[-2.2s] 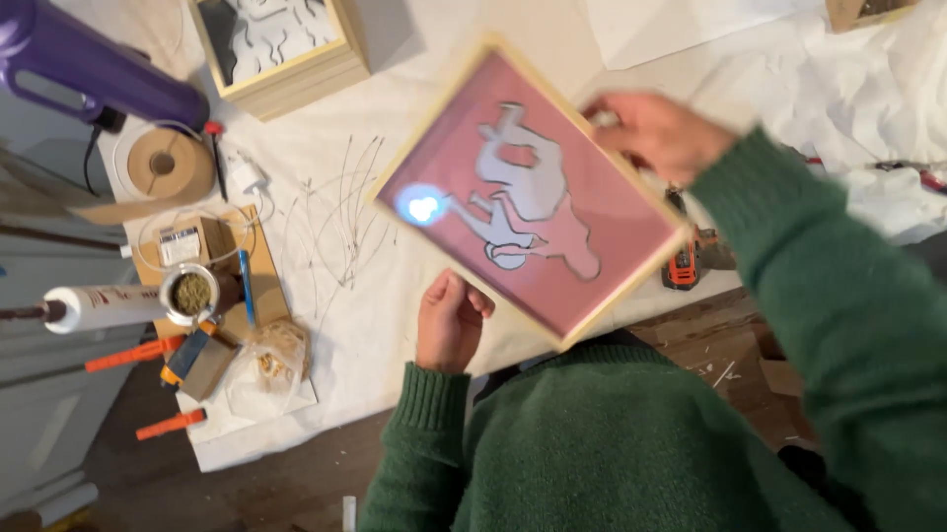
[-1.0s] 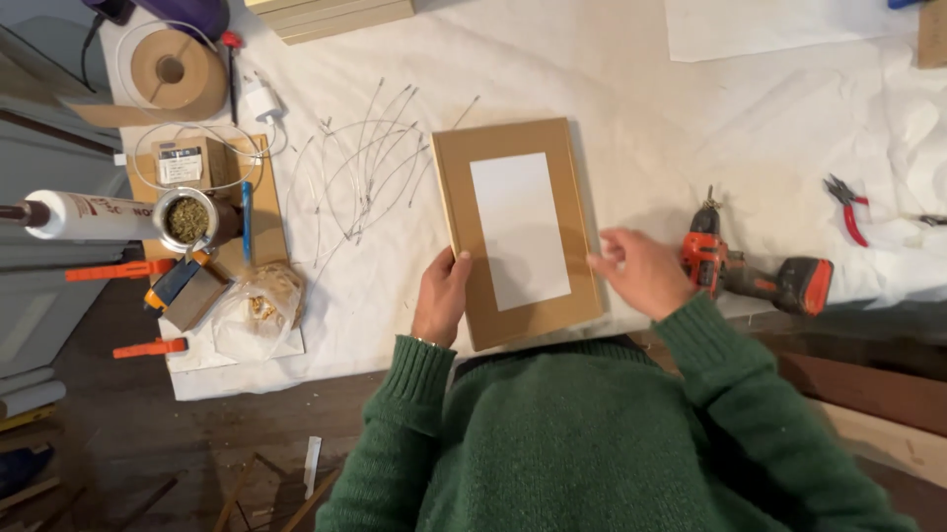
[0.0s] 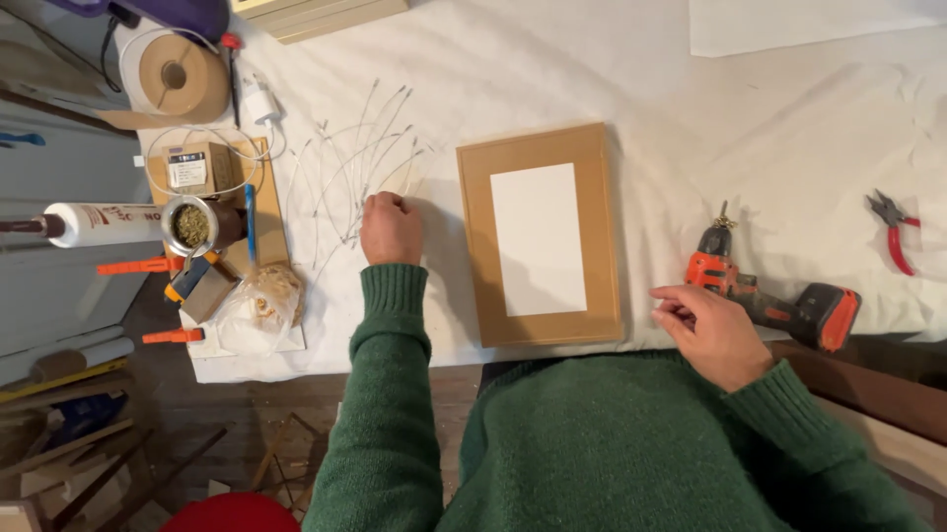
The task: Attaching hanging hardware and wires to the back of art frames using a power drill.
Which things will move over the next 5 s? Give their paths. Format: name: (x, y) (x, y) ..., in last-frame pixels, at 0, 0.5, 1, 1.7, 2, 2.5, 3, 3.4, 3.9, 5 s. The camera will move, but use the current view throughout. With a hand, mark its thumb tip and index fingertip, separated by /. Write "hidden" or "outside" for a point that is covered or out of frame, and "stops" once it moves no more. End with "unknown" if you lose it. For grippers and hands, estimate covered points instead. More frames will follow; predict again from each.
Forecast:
thin metal hanging wire with eyelets: (407, 180) (518, 269) (517, 253) (517, 253) (517, 253) (517, 253) (517, 253) (534, 260) (508, 260) (524, 318)
orange and black cordless drill: (737, 285) (737, 285) (735, 273) (762, 265) (846, 297) (765, 354) (697, 388) (742, 395) (751, 408) (662, 370)
left hand: (402, 203)/(399, 206) (454, 270)/(451, 267) (618, 248)/(628, 242) (706, 188)/(702, 194) (634, 189)/(643, 205) (597, 248)/(604, 260) (583, 288)/(583, 305) (549, 281)/(548, 271) (572, 279)/(576, 270) (522, 331)/(517, 328)
right hand: (659, 317)/(659, 296) (692, 305)/(692, 292) (692, 307)/(708, 274) (721, 302)/(712, 255) (736, 347)/(734, 296) (695, 366)/(694, 341) (676, 403)/(680, 353) (691, 411)/(705, 378) (711, 420)/(710, 414) (655, 405)/(660, 392)

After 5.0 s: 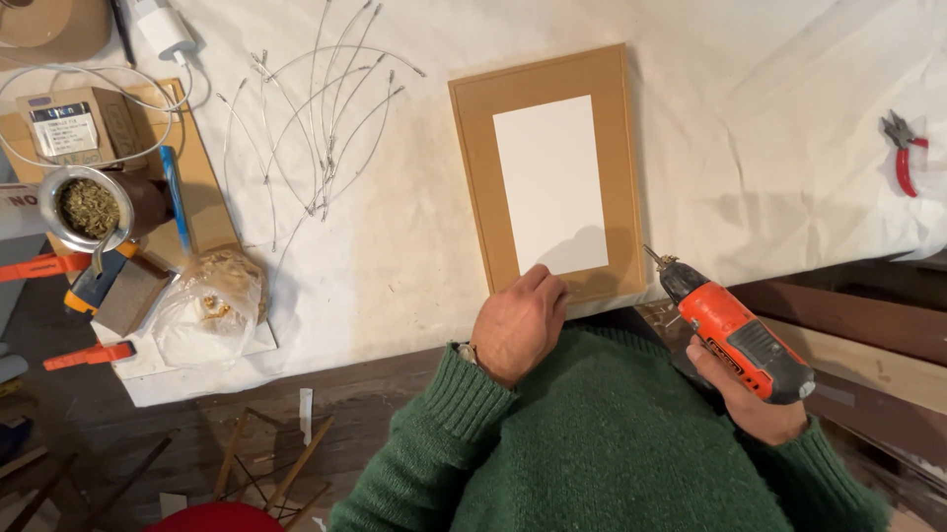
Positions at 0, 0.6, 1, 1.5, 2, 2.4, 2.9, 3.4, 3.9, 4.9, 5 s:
thin metal hanging wire with eyelets: (570, 287) (495, 291) (516, 287) (599, 278) (593, 285) (606, 270) (601, 260) (598, 261) (595, 260) (552, 279) (542, 273)
orange and black cordless drill: (732, 331) (721, 363) (694, 384) (678, 385) (657, 375) (665, 358) (665, 350) (664, 349) (662, 343) (663, 334) (665, 336)
left hand: (565, 299)/(558, 296) (596, 272)/(590, 273) (606, 276)/(600, 274) (607, 278)/(602, 276) (604, 283)/(601, 279) (592, 283)/(599, 267) (585, 287)/(597, 264) (581, 289)/(596, 264) (583, 288)/(595, 267) (534, 310)/(537, 300) (512, 304)/(519, 295)
right hand: (697, 356)/(699, 342) (682, 378)/(688, 361) (660, 397)/(674, 364) (645, 390)/(663, 367) (641, 396)/(657, 362) (644, 377)/(660, 342) (642, 371)/(657, 336) (644, 368)/(655, 334) (659, 369)/(665, 326) (654, 368)/(671, 331) (653, 366)/(674, 332)

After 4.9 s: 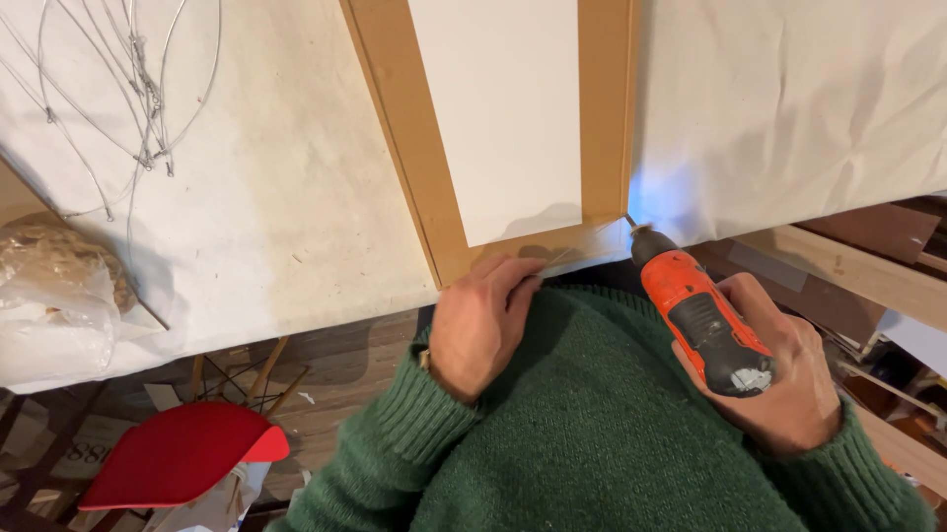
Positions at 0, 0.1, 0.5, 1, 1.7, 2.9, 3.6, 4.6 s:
thin metal hanging wire with eyelets: (559, 254) (546, 247) (538, 233) (520, 259) hidden hidden outside outside
orange and black cordless drill: (695, 310) (697, 312) (710, 309) (732, 269) (723, 258) (759, 324) (820, 323) (837, 353)
left hand: (533, 281)/(536, 265) (504, 275)/(513, 261) (476, 271)/(490, 242) (503, 258)/(515, 227) (621, 218)/(619, 207) (687, 249)/(695, 232) (644, 263)/(637, 255) (636, 331)/(661, 317)
right hand: (680, 354)/(706, 306) (678, 349)/(708, 306) (692, 352)/(720, 301) (713, 323)/(742, 273) (714, 300)/(727, 256) (765, 328)/(782, 288) (802, 342)/(794, 298) (810, 368)/(809, 317)

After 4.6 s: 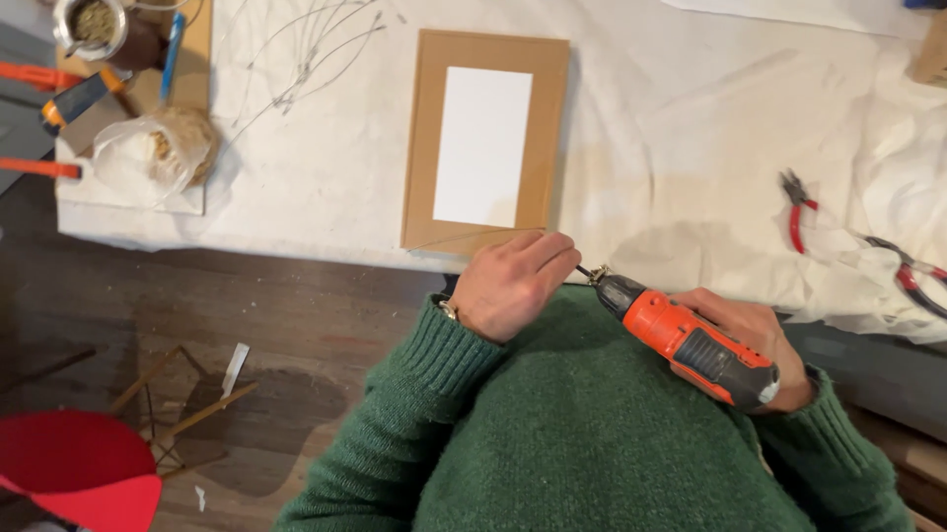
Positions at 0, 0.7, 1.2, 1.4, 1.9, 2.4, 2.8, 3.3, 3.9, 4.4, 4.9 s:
thin metal hanging wire with eyelets: (473, 235) (470, 237) (475, 231) (473, 226) (469, 210) (456, 210) (452, 207) (421, 193) (438, 187) (434, 177) (430, 171)
orange and black cordless drill: (685, 337) (641, 321) (631, 316) (619, 316) (582, 291) (576, 289) (571, 290) (549, 303) (514, 301) stops
left hand: (554, 270)/(570, 254) (441, 263)/(429, 262) (441, 270)/(450, 256) (453, 262)/(452, 255) (479, 256)/(482, 248) (479, 256)/(483, 249) (480, 257)/(483, 249) (460, 255)/(450, 232) (464, 249)/(454, 254) stops
right hand: (671, 355)/(665, 305) (639, 342)/(623, 295) (628, 339)/(613, 294) (616, 334)/(600, 290) (579, 316)/(565, 272) (575, 313)/(562, 274) (571, 316)/(554, 271) (560, 315)/(539, 280) (526, 318)/(518, 276) stops

